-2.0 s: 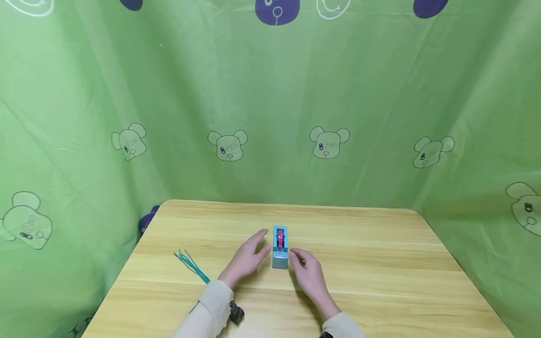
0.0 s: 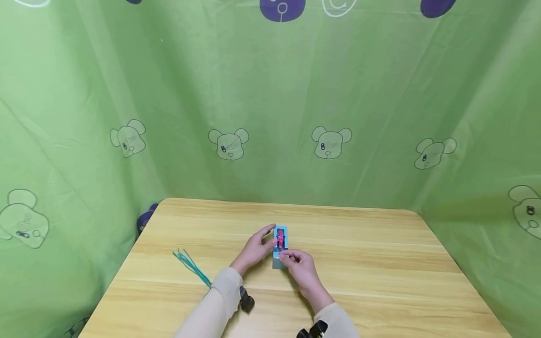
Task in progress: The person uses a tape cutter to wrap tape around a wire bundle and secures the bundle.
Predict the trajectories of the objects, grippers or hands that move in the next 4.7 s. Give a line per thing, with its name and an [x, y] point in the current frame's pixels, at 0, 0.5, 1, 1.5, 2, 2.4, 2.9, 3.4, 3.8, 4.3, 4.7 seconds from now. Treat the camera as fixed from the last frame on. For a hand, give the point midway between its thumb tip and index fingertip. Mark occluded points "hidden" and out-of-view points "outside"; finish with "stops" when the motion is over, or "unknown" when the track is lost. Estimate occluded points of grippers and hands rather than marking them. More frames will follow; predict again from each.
strip of clear tape: [281, 249] [280, 249] [280, 248] [281, 251] [281, 254] [282, 255] [281, 257] [281, 260] [280, 263] [280, 266] [282, 269]
right hand: [293, 253] [293, 252] [293, 249] [293, 255] [294, 259] [294, 261] [294, 266] [293, 270] [293, 275] [293, 281] [293, 285]

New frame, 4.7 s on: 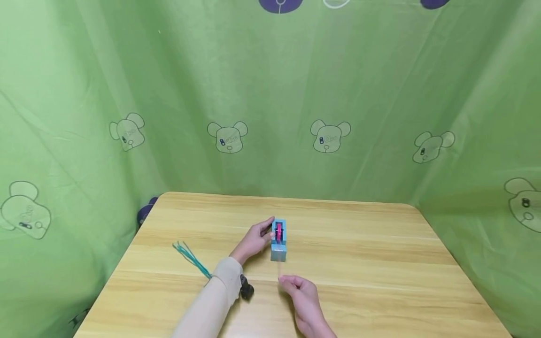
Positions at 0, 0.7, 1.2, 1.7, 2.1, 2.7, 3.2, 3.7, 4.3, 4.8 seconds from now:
left hand: [286, 223] [286, 223] [287, 223] [281, 221] [279, 222] [271, 223] [258, 226] [245, 226] [231, 227] [222, 229]

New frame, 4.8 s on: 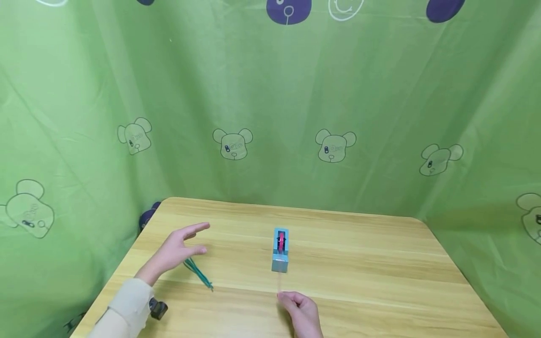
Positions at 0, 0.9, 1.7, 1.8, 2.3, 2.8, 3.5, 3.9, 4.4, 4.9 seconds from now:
left hand: [223, 235] [207, 246] [204, 253] [204, 254] [204, 256] [204, 258] stops

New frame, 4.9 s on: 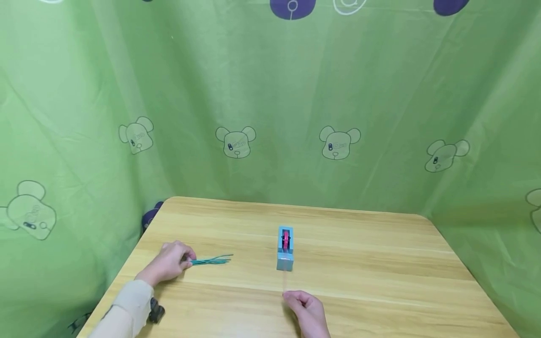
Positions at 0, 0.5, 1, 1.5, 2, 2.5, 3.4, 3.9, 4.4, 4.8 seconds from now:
green wire bundle: [199, 262] [200, 260] [197, 256] [197, 253] [195, 252] [196, 251] [204, 250] [211, 254] [217, 257] [222, 260]
left hand: [208, 261] [207, 260] [206, 256] [206, 254] [205, 253] [206, 252] [215, 250] [221, 254] [226, 258] [232, 260]

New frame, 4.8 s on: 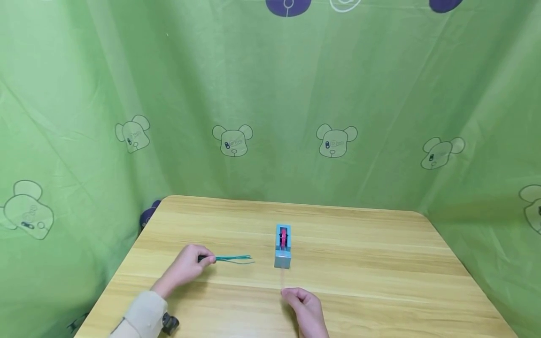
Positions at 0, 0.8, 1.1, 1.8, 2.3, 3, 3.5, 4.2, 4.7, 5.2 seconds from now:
green wire bundle: [220, 258] [233, 263] [237, 264] [245, 268] [250, 270] [258, 272] [266, 273] [274, 276] [279, 277] [283, 279]
left hand: [230, 258] [242, 263] [246, 264] [255, 267] [259, 270] [267, 272] [274, 273] [283, 275] [287, 277] [291, 279]

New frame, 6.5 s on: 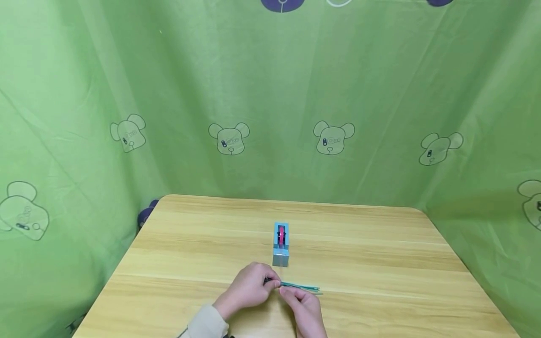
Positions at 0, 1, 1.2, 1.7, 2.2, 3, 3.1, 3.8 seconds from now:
right hand: [292, 286] [294, 286] [294, 285] [294, 285] [294, 287] [299, 288] [300, 286] [304, 270]

